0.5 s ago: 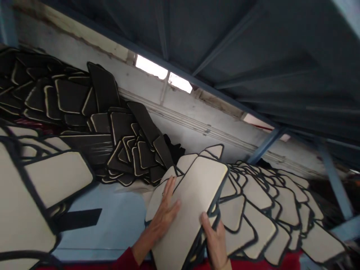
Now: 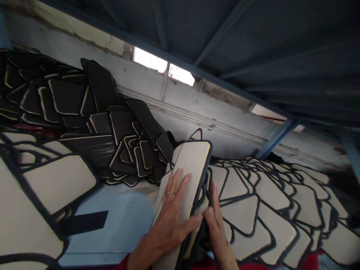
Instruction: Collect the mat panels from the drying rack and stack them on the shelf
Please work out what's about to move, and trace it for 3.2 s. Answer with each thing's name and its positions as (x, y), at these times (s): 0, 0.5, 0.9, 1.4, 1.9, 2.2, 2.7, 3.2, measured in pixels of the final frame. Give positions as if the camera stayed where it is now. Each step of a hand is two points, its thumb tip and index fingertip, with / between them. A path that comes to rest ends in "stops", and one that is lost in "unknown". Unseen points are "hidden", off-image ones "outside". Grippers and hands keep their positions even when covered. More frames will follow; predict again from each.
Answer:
long white mat panel with dark edge and back: (183, 197) (145, 222) (132, 204) stops
stack of white dark-edged mat panels: (192, 204) (190, 206) (189, 204) (178, 205) (185, 205) (198, 211) (198, 211) (202, 209)
left hand: (195, 212)/(185, 176) (192, 216)/(181, 179) (188, 214)/(189, 189) (174, 207)/(171, 183) (177, 210)/(170, 182) (186, 216)/(182, 188) (208, 230)/(208, 204) (212, 232)/(209, 207)
right hand: (208, 208)/(212, 185) (208, 201)/(215, 180) (207, 199)/(209, 180) (224, 195)/(223, 188) (195, 185)/(204, 168) (218, 191)/(226, 179) (220, 188)/(224, 174) (231, 188)/(233, 175)

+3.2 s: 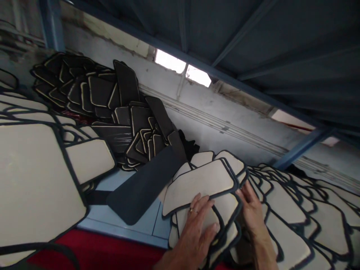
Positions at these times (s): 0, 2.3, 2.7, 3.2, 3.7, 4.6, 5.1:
long white mat panel with dark edge and back: (143, 187) (151, 180) (153, 144) (201, 204) (196, 203) (204, 229) hidden
stack of white dark-edged mat panels: (206, 204) hidden (209, 204) (208, 212) (204, 212) (208, 241) hidden
left hand: (213, 225)/(212, 202) (138, 183)/(141, 173) (136, 176)/(136, 168) (174, 222)/(185, 208) (173, 218)/(177, 204) (165, 217)/(173, 204) unknown

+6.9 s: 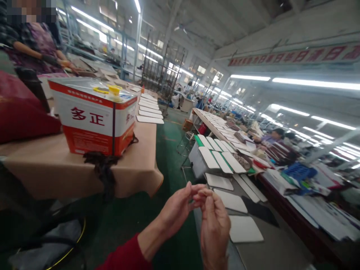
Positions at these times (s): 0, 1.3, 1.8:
left hand: (191, 181)/(207, 187) (203, 113)/(201, 114) unknown

